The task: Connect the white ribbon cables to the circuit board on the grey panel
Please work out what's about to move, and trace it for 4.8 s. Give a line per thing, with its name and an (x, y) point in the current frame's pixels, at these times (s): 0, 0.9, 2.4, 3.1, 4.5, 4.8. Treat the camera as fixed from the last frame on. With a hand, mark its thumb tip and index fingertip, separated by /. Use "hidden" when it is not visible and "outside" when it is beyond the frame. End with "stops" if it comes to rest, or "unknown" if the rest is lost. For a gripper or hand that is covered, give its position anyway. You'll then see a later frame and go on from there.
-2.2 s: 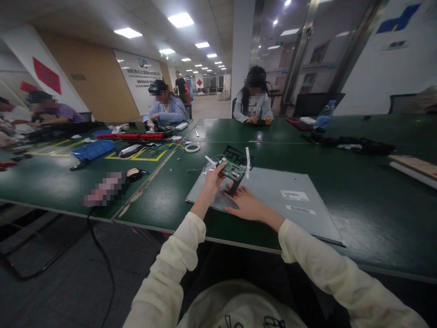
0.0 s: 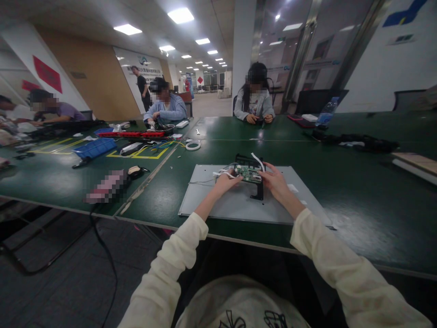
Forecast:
green circuit board in black bracket with white ribbon cables: (249, 174) (252, 173) (247, 182) stops
left hand: (244, 179)/(242, 175) (244, 192)/(244, 179) (244, 190)/(243, 179) (244, 190)/(244, 179) (243, 188)/(243, 177) (244, 184)/(243, 178)
right hand: (258, 173)/(262, 163) (262, 172)/(265, 165) (256, 178)/(257, 173) stops

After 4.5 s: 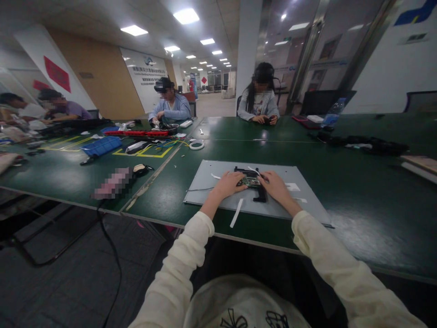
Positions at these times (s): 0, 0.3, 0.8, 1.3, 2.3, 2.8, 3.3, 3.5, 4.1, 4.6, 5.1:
left hand: (246, 187)/(247, 177) (248, 184)/(246, 178) (254, 172)/(257, 170) (252, 174)/(254, 170) (253, 175)/(254, 166) (252, 176)/(255, 172) (253, 176)/(254, 172) (253, 176)/(254, 173) (254, 175)/(254, 173) stops
right hand: (259, 178)/(258, 175) (259, 177)/(258, 175) (265, 178)/(263, 175) (265, 183)/(263, 180) (268, 178)/(265, 178) (268, 179)/(266, 181) (268, 182)/(264, 182) (268, 183)/(263, 183) (263, 187)/(258, 177) (265, 193)/(262, 181) (268, 189)/(264, 183)

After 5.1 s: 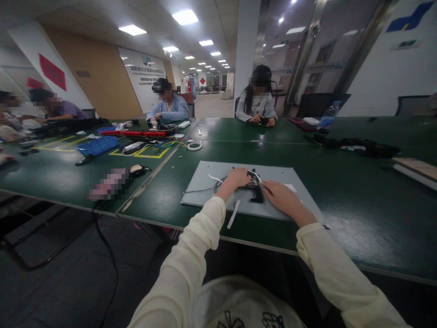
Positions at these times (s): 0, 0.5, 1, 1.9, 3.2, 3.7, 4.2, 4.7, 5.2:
green circuit board in black bracket with white ribbon cables: (251, 184) (241, 182) (241, 176) (242, 176) (244, 180) stops
left hand: (250, 176)/(248, 173) (215, 175)/(214, 173) (215, 186)/(216, 177) (215, 184)/(220, 174) (217, 182)/(221, 177) (219, 180)/(221, 175) (221, 182)/(221, 174) (225, 185)/(223, 175) (226, 185)/(223, 175)
right hand: (265, 190)/(261, 185) (246, 187)/(240, 179) (228, 185)/(228, 188) (229, 180)/(228, 180) (223, 188)/(223, 189) (222, 192)/(224, 192) (227, 188)/(222, 187) (261, 175)/(259, 170) (261, 178)/(262, 173)

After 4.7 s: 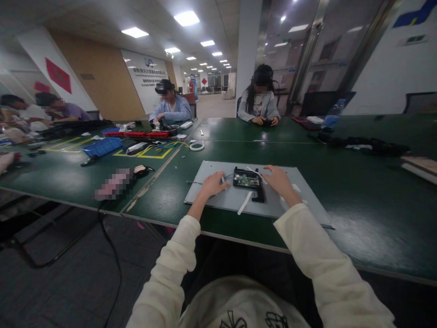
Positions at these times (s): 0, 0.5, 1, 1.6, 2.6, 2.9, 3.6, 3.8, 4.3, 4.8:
right hand: (265, 175)/(263, 169) (265, 178)/(265, 173) (264, 180)/(259, 174) (265, 184)/(259, 177) (253, 192)/(249, 191) (251, 188)/(250, 189) (266, 183)/(262, 185) (265, 183)/(265, 187) (264, 187)/(267, 192) (264, 188)/(268, 193)

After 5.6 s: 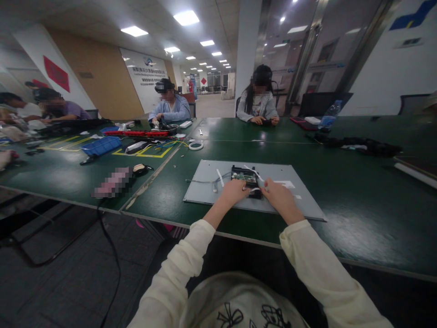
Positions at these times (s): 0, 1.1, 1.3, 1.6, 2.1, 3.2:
left hand: (248, 190)/(244, 191) (252, 190)/(246, 191) (251, 189)/(245, 191) (248, 189)/(243, 190) (241, 188)/(240, 189) (237, 181)/(236, 183)
right hand: (262, 189)/(267, 188) (262, 188)/(266, 184) (264, 189)/(266, 185) (268, 188)/(267, 185) (268, 188)/(267, 185) (247, 208)/(242, 192)

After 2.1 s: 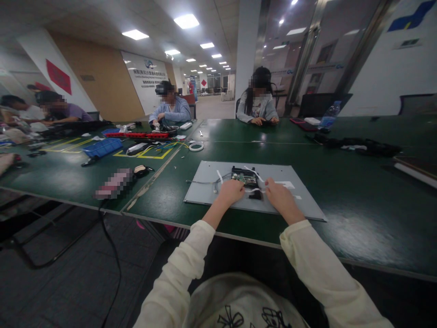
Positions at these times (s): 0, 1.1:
right hand: (268, 189)/(267, 186) (247, 208)/(243, 193)

